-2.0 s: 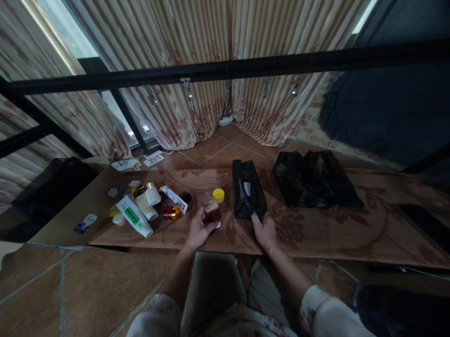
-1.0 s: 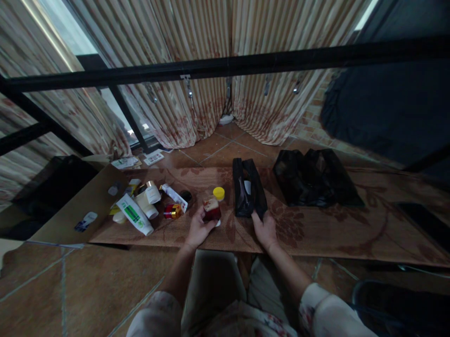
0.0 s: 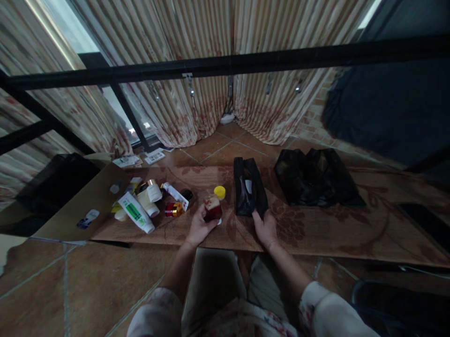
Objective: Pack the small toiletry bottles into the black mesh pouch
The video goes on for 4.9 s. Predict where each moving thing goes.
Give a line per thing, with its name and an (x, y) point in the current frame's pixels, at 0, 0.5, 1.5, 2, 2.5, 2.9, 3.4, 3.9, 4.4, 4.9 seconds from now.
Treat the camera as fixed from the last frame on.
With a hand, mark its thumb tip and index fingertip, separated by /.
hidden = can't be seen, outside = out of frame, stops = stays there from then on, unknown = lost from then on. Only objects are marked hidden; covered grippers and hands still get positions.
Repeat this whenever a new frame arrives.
small clear bottle of red liquid with white cap: (213, 209) (214, 209) (213, 209) (213, 209) (211, 210) (198, 206) (198, 207) (207, 210) stops
left hand: (220, 221)/(215, 205) (220, 221)/(215, 206) (218, 219)/(215, 206) (218, 219)/(215, 206) (215, 214)/(213, 204) (195, 207)/(197, 201) (206, 214)/(200, 201) (215, 220)/(203, 198) stops

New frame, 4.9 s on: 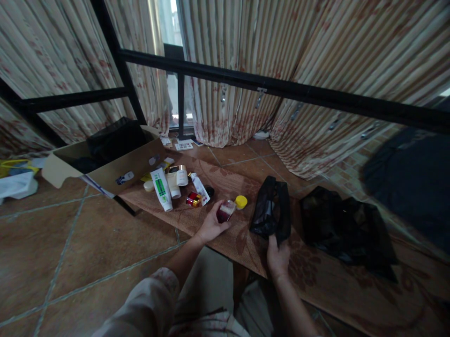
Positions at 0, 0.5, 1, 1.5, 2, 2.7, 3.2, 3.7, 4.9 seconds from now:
left hand: (231, 223)/(226, 201) (231, 221)/(224, 204) (230, 222)/(224, 206) (230, 224)/(229, 207) stops

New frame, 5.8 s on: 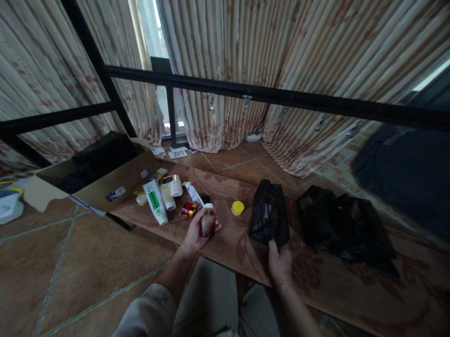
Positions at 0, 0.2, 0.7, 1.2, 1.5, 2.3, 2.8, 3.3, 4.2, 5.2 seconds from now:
small clear bottle of red liquid with white cap: (208, 221) (210, 222) (212, 222) (214, 222) (217, 221) (217, 221) (207, 216) (207, 219) (213, 219) (219, 219)
left hand: (204, 209)/(214, 209) (207, 210)/(216, 210) (207, 213)/(215, 211) (212, 218)/(216, 211) (216, 228)/(219, 211) (211, 226)/(220, 212) (202, 211)/(215, 214) (204, 216)/(217, 215) (207, 211)/(223, 215) (214, 216)/(225, 216)

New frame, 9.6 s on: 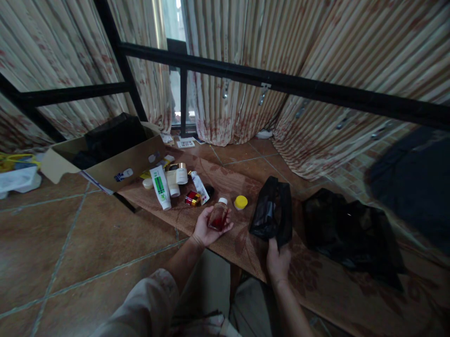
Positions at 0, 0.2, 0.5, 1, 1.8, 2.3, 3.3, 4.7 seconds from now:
small clear bottle of red liquid with white cap: (219, 214) (219, 214) (219, 215) (218, 216) (219, 218) (218, 216) (219, 219) (221, 223)

